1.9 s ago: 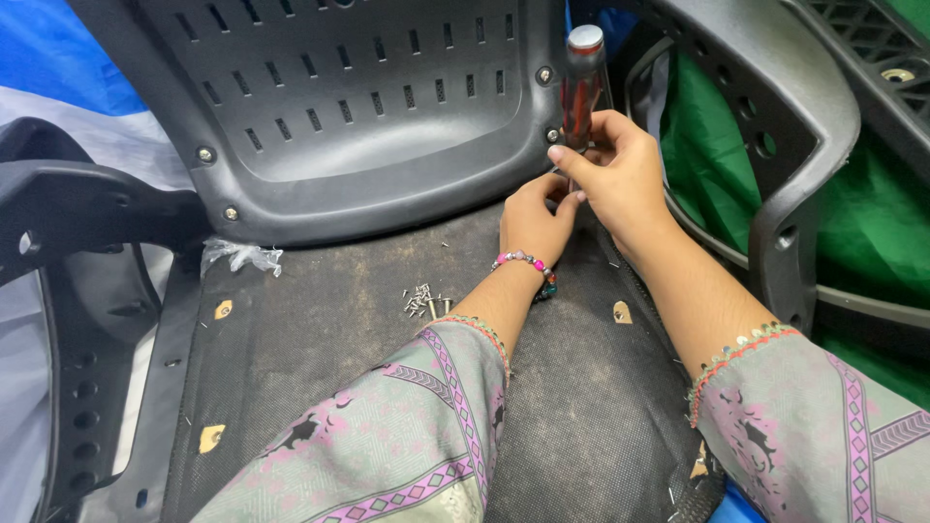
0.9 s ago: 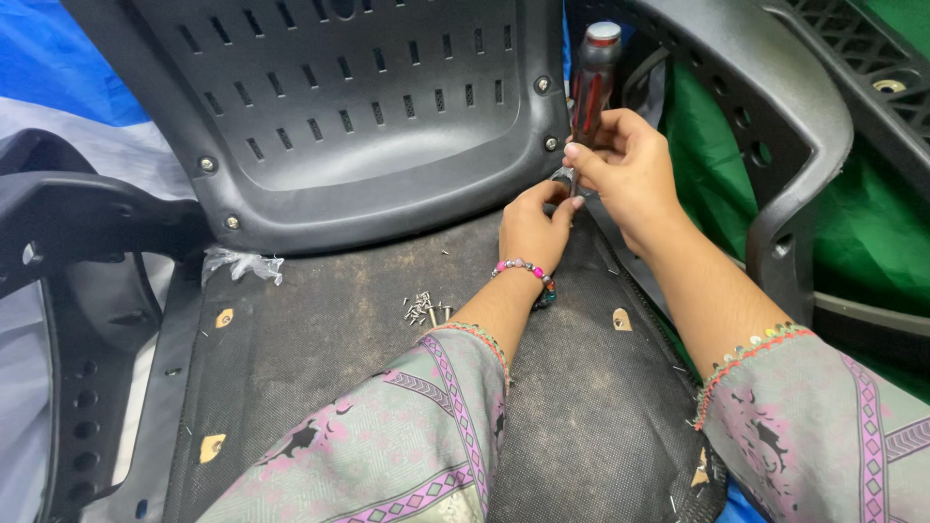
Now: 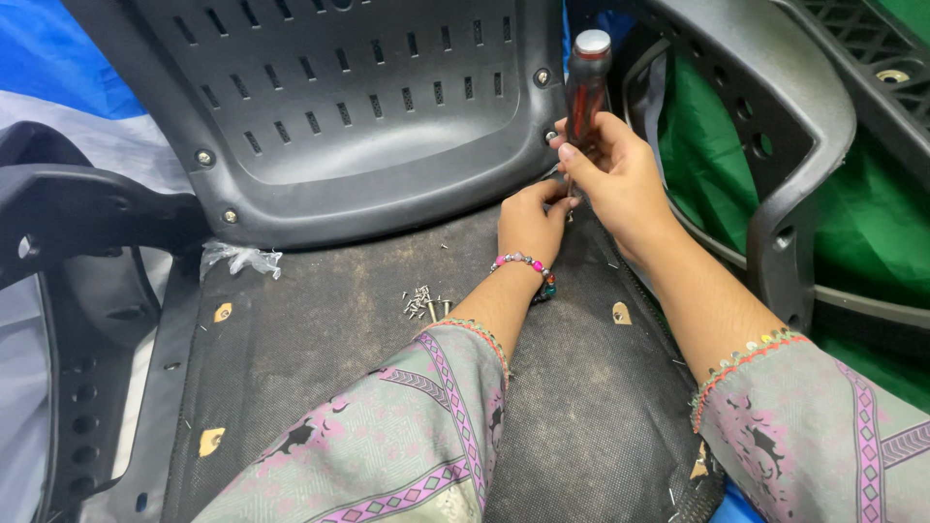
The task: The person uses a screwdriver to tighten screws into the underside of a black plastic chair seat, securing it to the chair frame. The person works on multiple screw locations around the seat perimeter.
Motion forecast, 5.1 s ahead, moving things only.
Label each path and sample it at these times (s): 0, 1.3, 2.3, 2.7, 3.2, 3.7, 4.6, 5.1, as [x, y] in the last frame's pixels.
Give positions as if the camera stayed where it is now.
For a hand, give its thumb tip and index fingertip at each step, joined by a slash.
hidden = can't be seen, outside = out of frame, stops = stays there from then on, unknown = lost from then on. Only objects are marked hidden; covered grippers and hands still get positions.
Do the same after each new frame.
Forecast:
right hand: [562, 152]/[562, 127] [565, 144]/[570, 123] [567, 147]/[558, 136] [557, 154]/[565, 125] [560, 147]/[583, 130] [571, 147]/[565, 127] [568, 148]/[581, 126] [567, 149]/[596, 134]

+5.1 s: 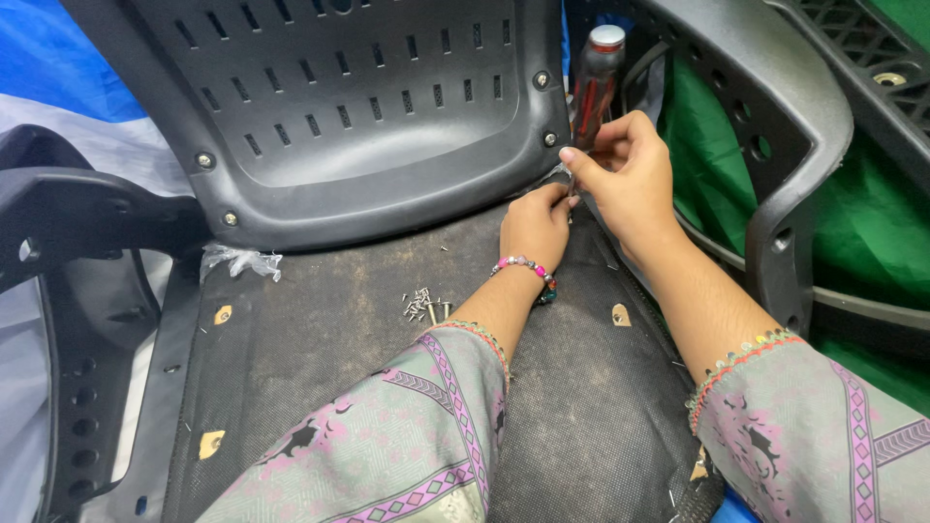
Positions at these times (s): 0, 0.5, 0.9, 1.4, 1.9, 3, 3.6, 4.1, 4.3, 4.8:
red and black screwdriver: [593, 103] [591, 101] [578, 110] [589, 108] [605, 105] [605, 99] [597, 103] [598, 97] [612, 103] [593, 95]
right hand: [566, 152]/[595, 138] [574, 149]/[572, 129] [556, 158]/[561, 136] [560, 156]/[571, 129] [570, 154]/[597, 134] [581, 145]/[582, 132] [575, 143]/[573, 133] [569, 147]/[591, 139] [571, 147]/[604, 139] [577, 143]/[577, 130]

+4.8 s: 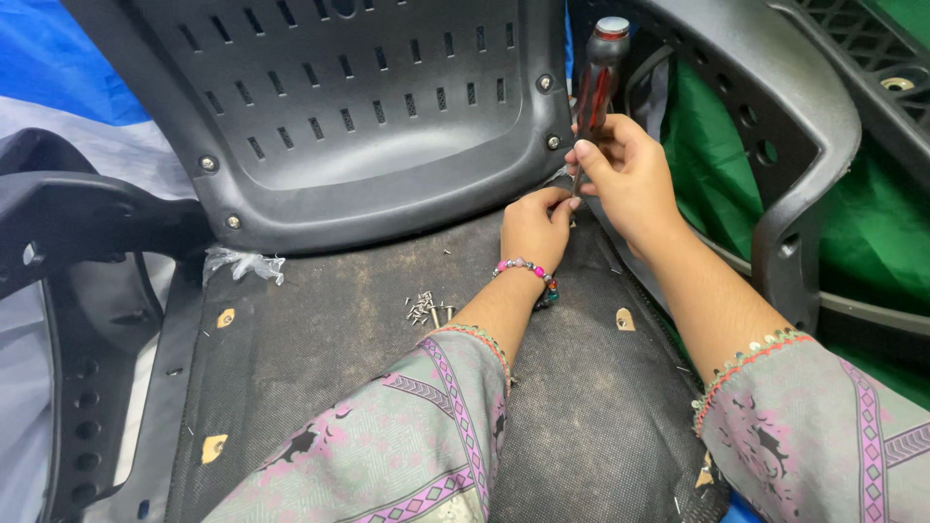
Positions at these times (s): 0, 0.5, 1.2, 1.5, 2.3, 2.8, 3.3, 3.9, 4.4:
red and black screwdriver: [594, 97] [676, 187] [618, 236] [613, 238] [610, 239] [610, 237] [610, 238] [611, 239] [658, 185]
left hand: [575, 199]/[572, 196] [581, 217]/[566, 190] stops
right hand: [578, 146]/[578, 133] [614, 174]/[649, 173] [597, 210]/[614, 203] [592, 212]/[609, 204] [592, 216]/[608, 205] [591, 214]/[607, 203] [591, 214]/[606, 204] [591, 215]/[617, 192] [593, 185]/[616, 170]

